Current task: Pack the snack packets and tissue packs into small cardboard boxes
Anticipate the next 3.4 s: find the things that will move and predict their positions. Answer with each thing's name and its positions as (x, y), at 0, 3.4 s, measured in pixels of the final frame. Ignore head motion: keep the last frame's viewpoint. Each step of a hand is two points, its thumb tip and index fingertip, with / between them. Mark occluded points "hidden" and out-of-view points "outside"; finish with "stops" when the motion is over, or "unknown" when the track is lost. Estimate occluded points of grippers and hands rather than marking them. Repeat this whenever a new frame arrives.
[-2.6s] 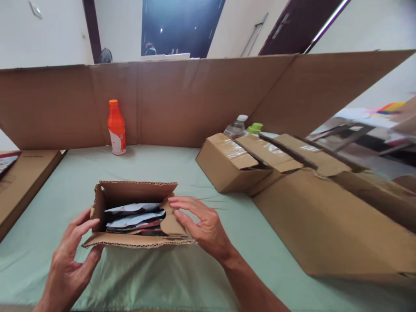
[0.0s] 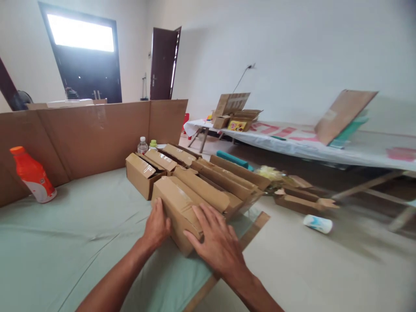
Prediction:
small taped cardboard box: (179, 212) (155, 214)
left hand: (173, 218)/(168, 205) (46, 277)/(43, 252)
right hand: (187, 226)/(190, 205) (177, 208)/(178, 191)

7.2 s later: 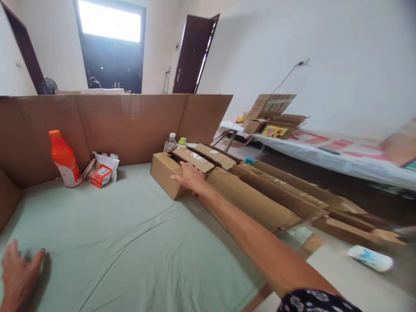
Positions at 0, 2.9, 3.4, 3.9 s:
small taped cardboard box: (169, 174) hidden hidden outside
small taped cardboard box: (195, 161) (195, 161) (190, 170) (158, 210)
right hand: (173, 176)/(178, 166) (169, 206)/(164, 203) (191, 165)/(195, 159) (174, 212)/(171, 213)

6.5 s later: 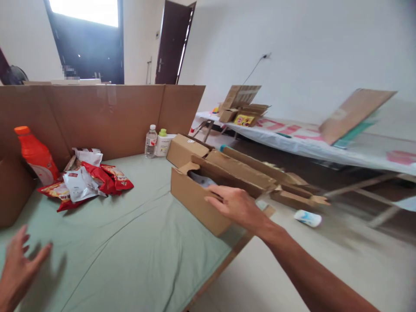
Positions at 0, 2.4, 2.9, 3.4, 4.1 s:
plain brown cardboard box: (205, 195) hidden hidden outside outside
plain brown cardboard box: (244, 172) (225, 179) (216, 205) (147, 276) (159, 281)
stack of white sachets: (202, 179) (80, 167) stops
right hand: (208, 195)/(203, 196) (212, 161)/(213, 157) (216, 192)/(212, 195) (176, 304)/(158, 284) unknown

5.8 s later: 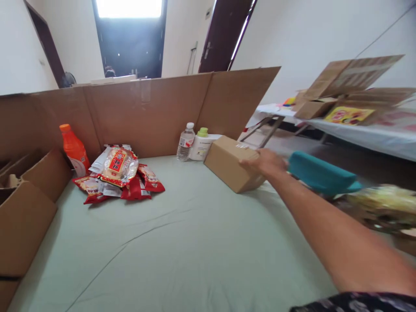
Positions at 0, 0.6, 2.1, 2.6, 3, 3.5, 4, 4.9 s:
small cardboard box with white label: (235, 163) (237, 287) (146, 283) (135, 265) (127, 253) (119, 241) (120, 241) (112, 238)
pair of purple tissue packs: hidden (241, 262) (202, 188) (157, 165) stops
right hand: (241, 156)/(258, 154) outside (200, 168)/(202, 142) (148, 158)/(151, 151) (165, 239)/(157, 226) (155, 260)/(150, 251) (157, 259)/(149, 251) (149, 273)/(141, 247)

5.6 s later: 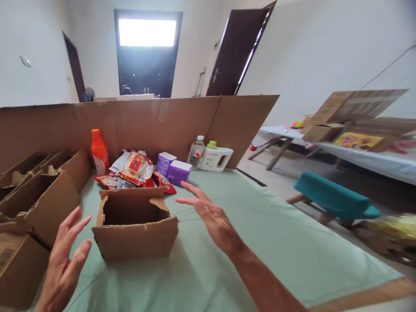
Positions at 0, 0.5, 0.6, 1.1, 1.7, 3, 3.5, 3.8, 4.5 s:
clear and red rice cracker bag: (136, 168) (136, 168) (136, 168) (136, 168) (136, 168) (142, 162) (128, 189) (123, 217) (134, 217)
left hand: (87, 238)/(92, 221) (103, 210)/(104, 212) (100, 212)/(99, 211) (122, 216)/(129, 219) (105, 230)/(103, 212) (115, 238)/(107, 216) (116, 236)/(94, 207) (115, 236)/(91, 208) (101, 238)/(74, 214)
right hand: (187, 203)/(171, 205) (170, 202)/(164, 199) (175, 203)/(168, 200) (178, 203)/(169, 201) (155, 222)/(145, 196) (143, 157)/(143, 161) (155, 189)/(150, 198) (148, 212)/(144, 222) (176, 194)/(175, 182)

